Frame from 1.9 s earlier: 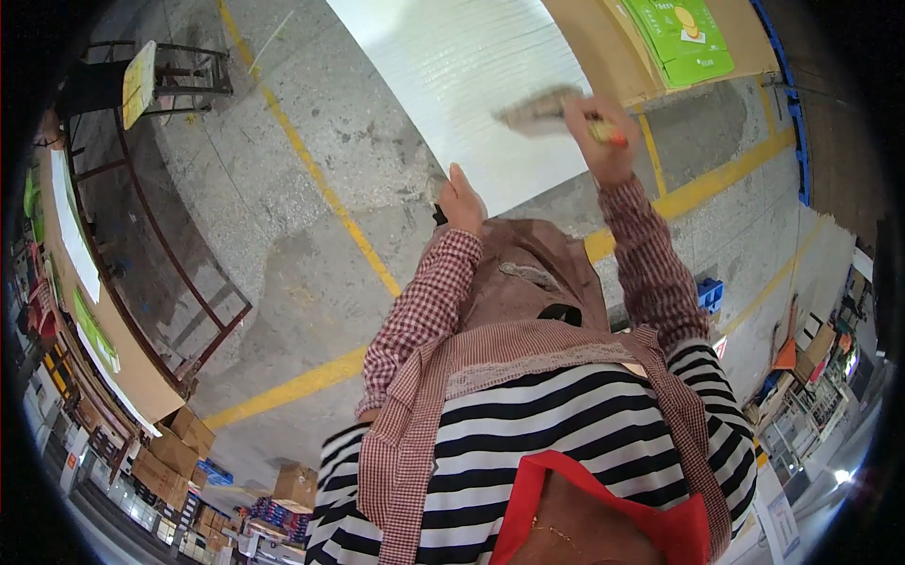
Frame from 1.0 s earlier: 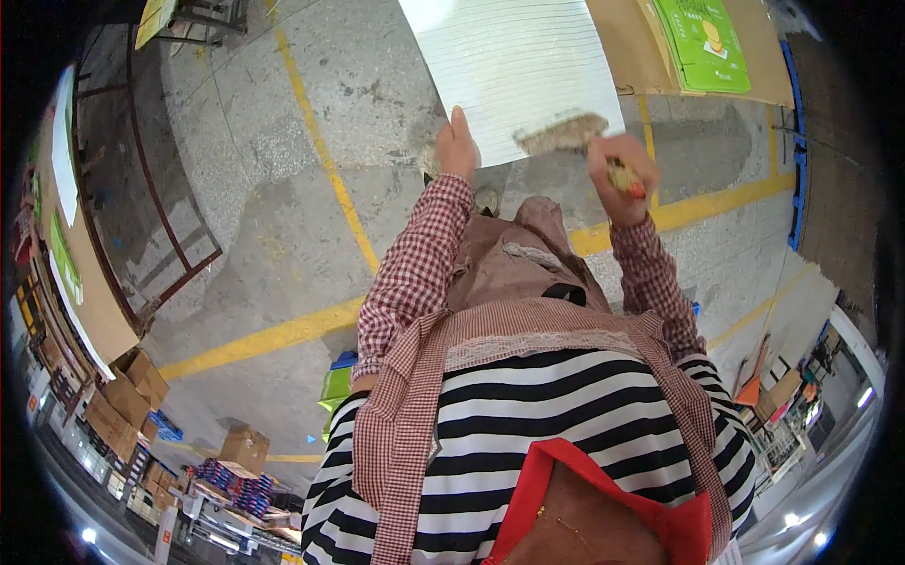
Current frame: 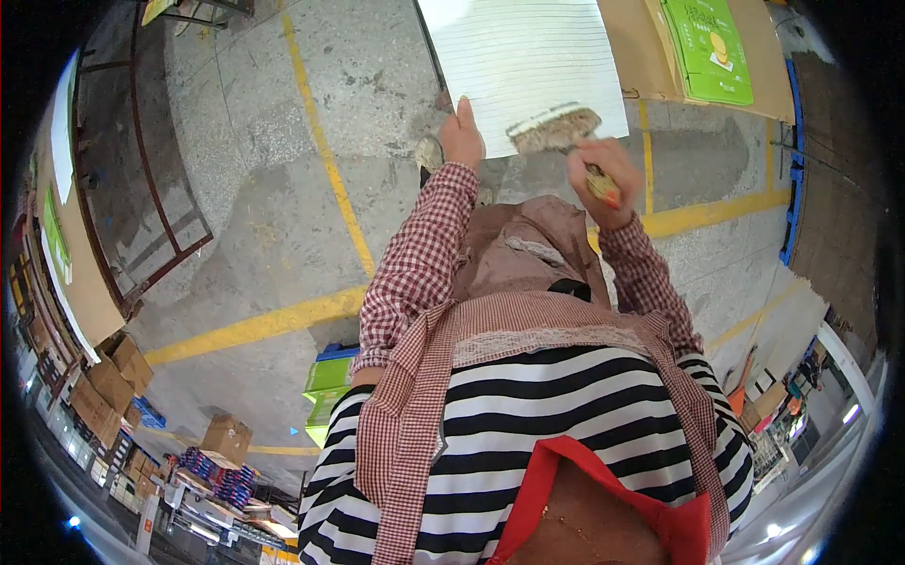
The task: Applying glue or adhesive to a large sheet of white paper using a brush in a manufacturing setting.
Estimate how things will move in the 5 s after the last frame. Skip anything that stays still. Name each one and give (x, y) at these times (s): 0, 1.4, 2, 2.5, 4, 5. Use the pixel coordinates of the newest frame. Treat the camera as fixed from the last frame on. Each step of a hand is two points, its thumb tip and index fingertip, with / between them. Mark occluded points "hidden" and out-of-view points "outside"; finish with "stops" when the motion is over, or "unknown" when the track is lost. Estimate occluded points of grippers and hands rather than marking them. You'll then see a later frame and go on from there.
wide glue brush with red-tipped handle: (574, 148) (616, 145) (664, 114) (606, 127) (625, 149) (610, 130)
left hand: (460, 99)/(473, 119) (452, 99)/(465, 112) (456, 104)/(475, 127) (451, 104)/(472, 125) (451, 105)/(470, 125) (457, 114)/(482, 137)
right hand: (575, 166)/(581, 163) (630, 156)/(629, 156) (699, 138)/(685, 125) (620, 128)/(617, 128) (646, 156)/(643, 154) (621, 138)/(622, 144)

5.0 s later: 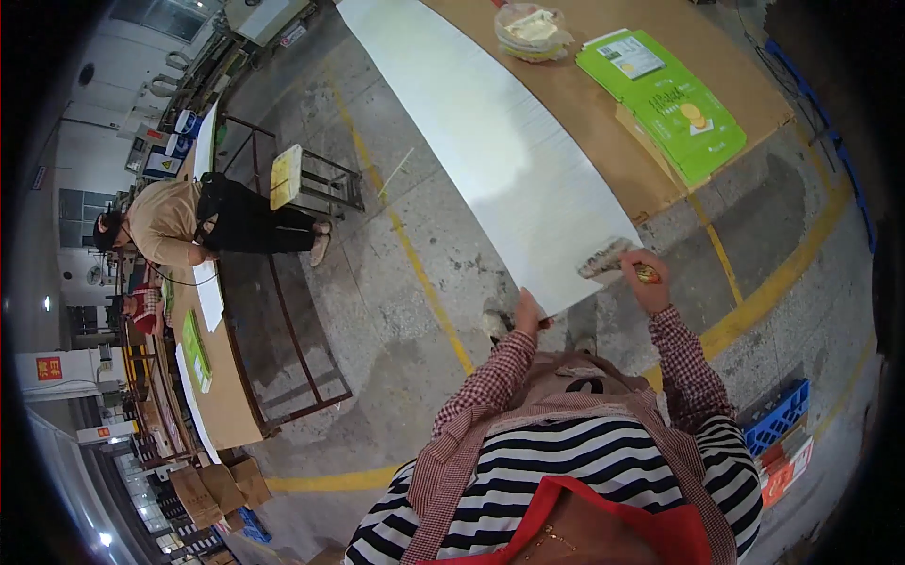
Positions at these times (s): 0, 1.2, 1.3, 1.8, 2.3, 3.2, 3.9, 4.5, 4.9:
wide glue brush with red-tipped handle: (618, 263) (554, 12) (554, 16) (561, 33) (532, 19) (571, 17) (626, 192) (634, 291) (612, 281)
left hand: (523, 287)/(548, 300) (354, 299)/(365, 306) (349, 294)/(360, 302) (330, 255)/(341, 264) (332, 260)/(342, 267) (344, 263)/(353, 273) (484, 277)/(494, 276) (534, 288)/(547, 306) (535, 286)/(541, 308)
right hand: (628, 265)/(632, 268) outside/(564, 3) outside/(565, 5) (561, 19)/(576, 24) outside (580, 5)/(581, 10) (662, 206)/(653, 197) (648, 297)/(647, 295) (617, 285)/(622, 286)

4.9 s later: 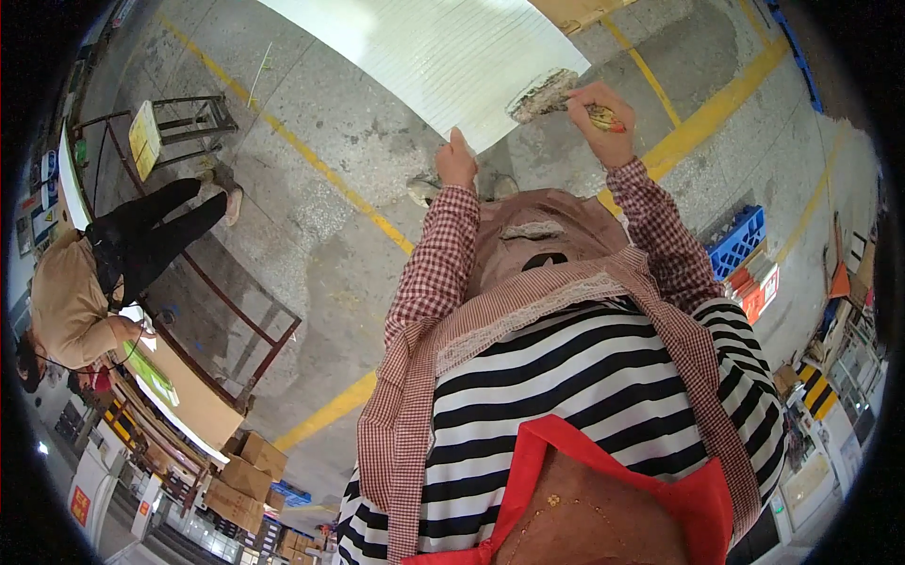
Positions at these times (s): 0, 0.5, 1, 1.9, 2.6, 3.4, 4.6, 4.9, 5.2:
wide glue brush with red-tipped handle: (564, 102) (571, 113) (573, 137) (524, 122) (529, 114) (555, 97) (583, 118) (556, 91) (580, 116)
left hand: (454, 129)/(469, 152) (452, 127)/(469, 152) (449, 128)/(469, 151) (446, 128)/(462, 147) (438, 127)/(460, 145) (427, 132)/(442, 153) stops
right hand: (573, 106)/(580, 106) (579, 114)/(586, 116) (579, 138)/(583, 136) (533, 121)/(538, 121) (544, 113)/(551, 115) (568, 96)/(569, 97) (601, 112)/(598, 115) (581, 89)/(577, 92) (609, 112)/(603, 115)

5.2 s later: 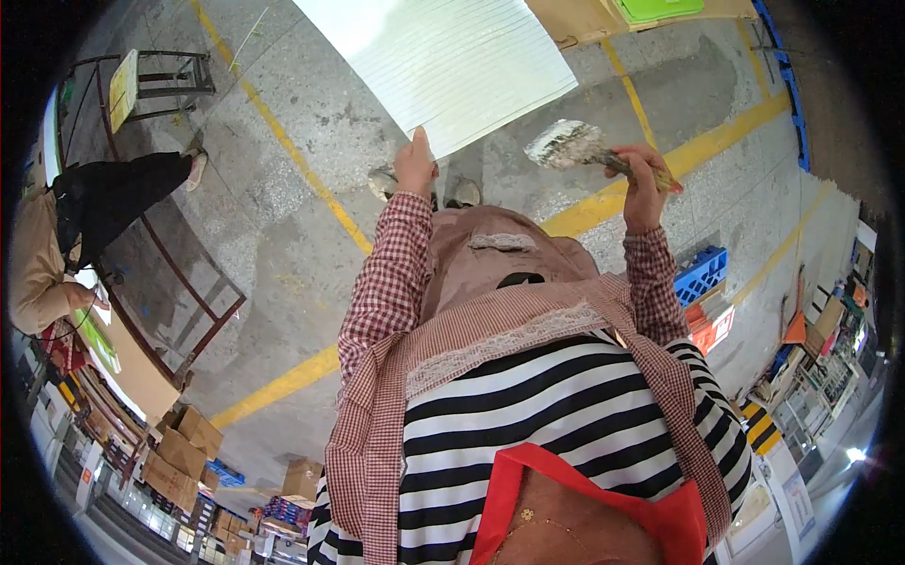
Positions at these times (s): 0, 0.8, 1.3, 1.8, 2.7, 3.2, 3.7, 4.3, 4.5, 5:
wide glue brush with red-tipped handle: (597, 153) (598, 145) (592, 139) (584, 168) (599, 111) (589, 119) (529, 66) outside outside hidden
left hand: (419, 128)/(435, 150) (430, 133)/(441, 163) (436, 135)/(449, 160) (440, 134)/(456, 159) (446, 139)/(455, 166) (449, 138)/(466, 164) (370, 180)/(385, 181) (280, 252)/(292, 248) (262, 259)/(272, 255) (234, 233)/(236, 230)
right hand: (627, 156)/(620, 158) (625, 153)/(625, 154) (610, 144)/(609, 145) (598, 174)/(601, 176) (625, 117)/(621, 120) (605, 117)/(605, 123) (539, 64)/(547, 64) outside outside unknown

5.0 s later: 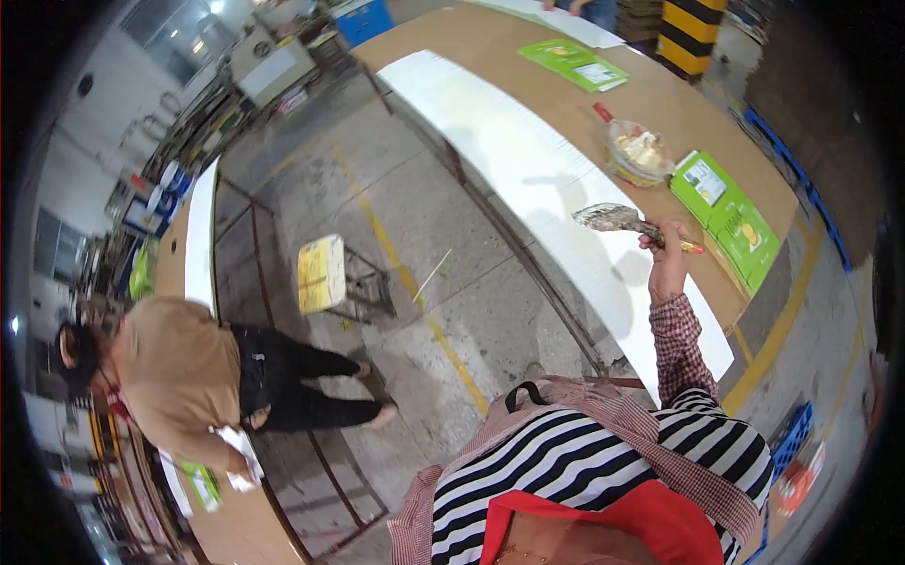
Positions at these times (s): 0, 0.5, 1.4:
wide glue brush with red-tipped handle: (636, 227) (708, 229) (621, 397)
left hand: (442, 461)/(439, 458) (397, 324)/(398, 322) (572, 125)/(584, 111)
right hand: (666, 221)/(660, 222) (723, 243)/(719, 240) (600, 434)/(604, 430)

